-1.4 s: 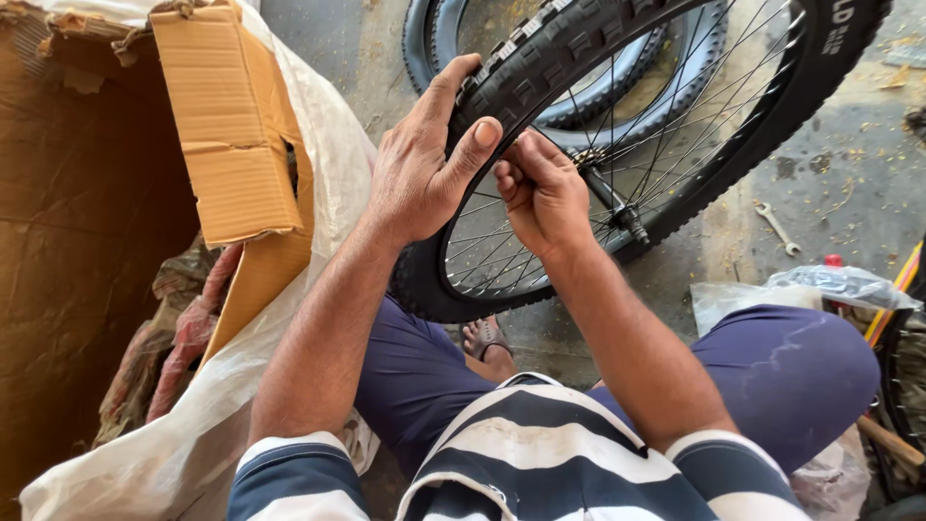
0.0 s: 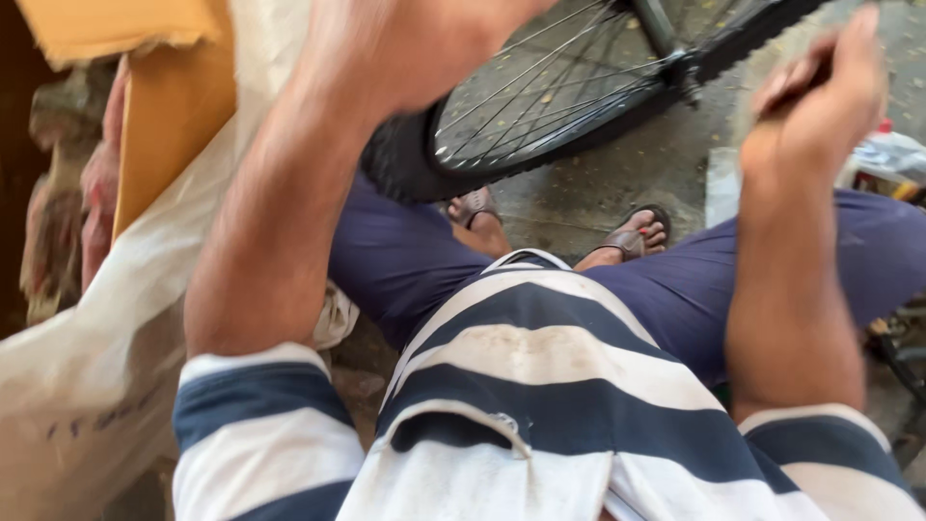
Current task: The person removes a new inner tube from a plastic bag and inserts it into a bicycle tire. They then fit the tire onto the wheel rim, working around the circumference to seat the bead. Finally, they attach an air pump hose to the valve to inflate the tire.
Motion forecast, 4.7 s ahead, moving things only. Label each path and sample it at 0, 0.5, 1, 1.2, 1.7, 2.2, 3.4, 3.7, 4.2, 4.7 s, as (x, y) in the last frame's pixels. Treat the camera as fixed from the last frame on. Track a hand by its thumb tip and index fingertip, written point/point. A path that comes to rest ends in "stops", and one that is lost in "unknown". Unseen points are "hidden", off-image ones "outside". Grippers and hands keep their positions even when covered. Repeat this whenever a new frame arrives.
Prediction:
spoked bicycle wheel with black knobby tire: (579, 65) (623, 46) outside outside outside outside outside outside outside outside
left hand: (533, 9)/outside (548, 117)/outside (439, 169)/(328, 64) (412, 102)/outside (461, 85)/outside (449, 107)/outside (482, 69)/outside (495, 55)/outside (494, 65)/outside (516, 74)/outside
right hand: (846, 29)/(793, 69) outside/(773, 19) outside (813, 73)/(805, 74) (662, 200)/(655, 203) (833, 238)/(837, 242) (858, 123)/(877, 83) (660, 87)/(677, 14) (580, 97)/(593, 35) outside

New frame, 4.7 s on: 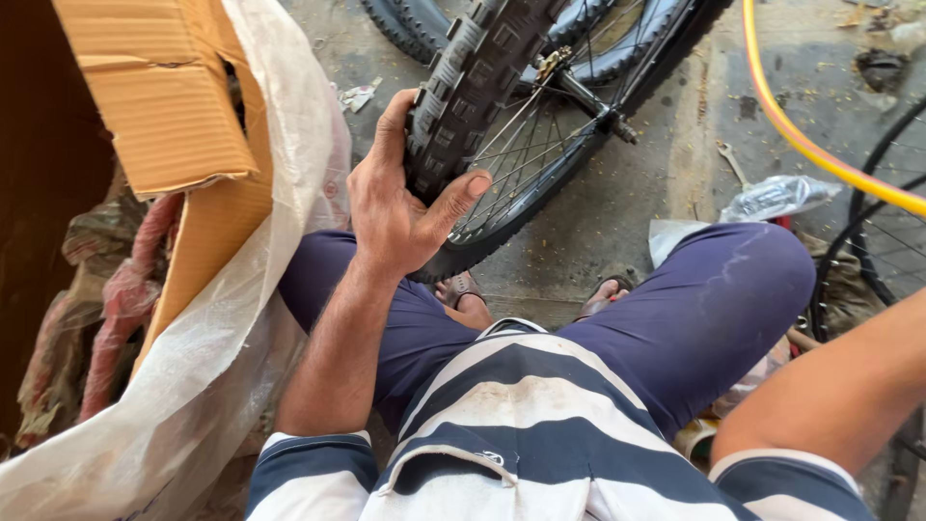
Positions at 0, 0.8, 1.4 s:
spoked bicycle wheel with black knobby tire: (550, 101) (525, 161) (523, 158)
yellow air hose with brass nozzle: (796, 139) (570, 218) (567, 193)
left hand: (493, 180)/(423, 88) (402, 308)/(430, 223) (404, 290)/(455, 254)
right hand: outside (500, 241)/(486, 270) (484, 259)/(473, 271)

